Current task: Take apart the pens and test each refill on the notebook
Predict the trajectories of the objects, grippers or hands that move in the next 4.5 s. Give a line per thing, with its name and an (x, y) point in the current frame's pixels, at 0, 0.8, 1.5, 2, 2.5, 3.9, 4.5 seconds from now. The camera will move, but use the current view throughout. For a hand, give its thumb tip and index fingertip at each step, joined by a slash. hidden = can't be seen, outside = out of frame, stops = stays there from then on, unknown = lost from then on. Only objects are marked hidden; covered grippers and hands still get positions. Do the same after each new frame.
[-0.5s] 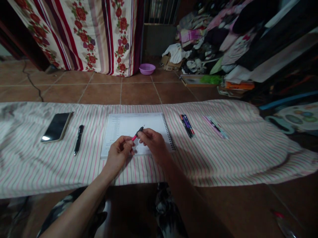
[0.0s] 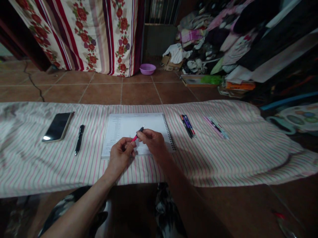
right hand: (138, 133)/(138, 138) (135, 133)/(135, 138) (137, 133)/(134, 131) (136, 132)/(136, 134) (139, 129)/(139, 133) (138, 130)/(134, 132) (144, 142)/(147, 140)

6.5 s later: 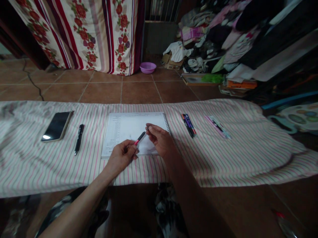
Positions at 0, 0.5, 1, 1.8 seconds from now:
left hand: (139, 145)/(137, 147) (138, 145)/(137, 147) (137, 145)/(137, 146) (133, 141)/(134, 139)

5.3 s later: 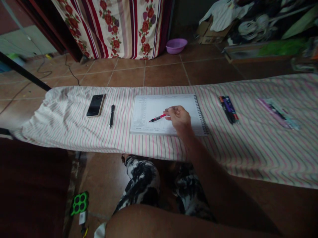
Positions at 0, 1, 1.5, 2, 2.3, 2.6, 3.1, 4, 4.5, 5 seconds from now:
right hand: (168, 107)/(169, 110) (168, 107)/(169, 110) (169, 107)/(169, 110) (177, 105)/(175, 108) (187, 103)/(185, 105) (187, 103)/(184, 104) (182, 105)/(180, 103) (173, 109)/(169, 108) (171, 109)/(168, 108) (179, 113)/(174, 111)

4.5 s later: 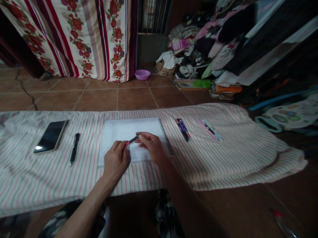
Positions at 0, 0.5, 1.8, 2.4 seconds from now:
pink pen with black grip: (129, 143) (125, 157) hidden hidden
left hand: (127, 147)/(129, 142) (119, 166)/(125, 154) unknown
right hand: (138, 135)/(136, 134) (141, 147)/(138, 144) unknown

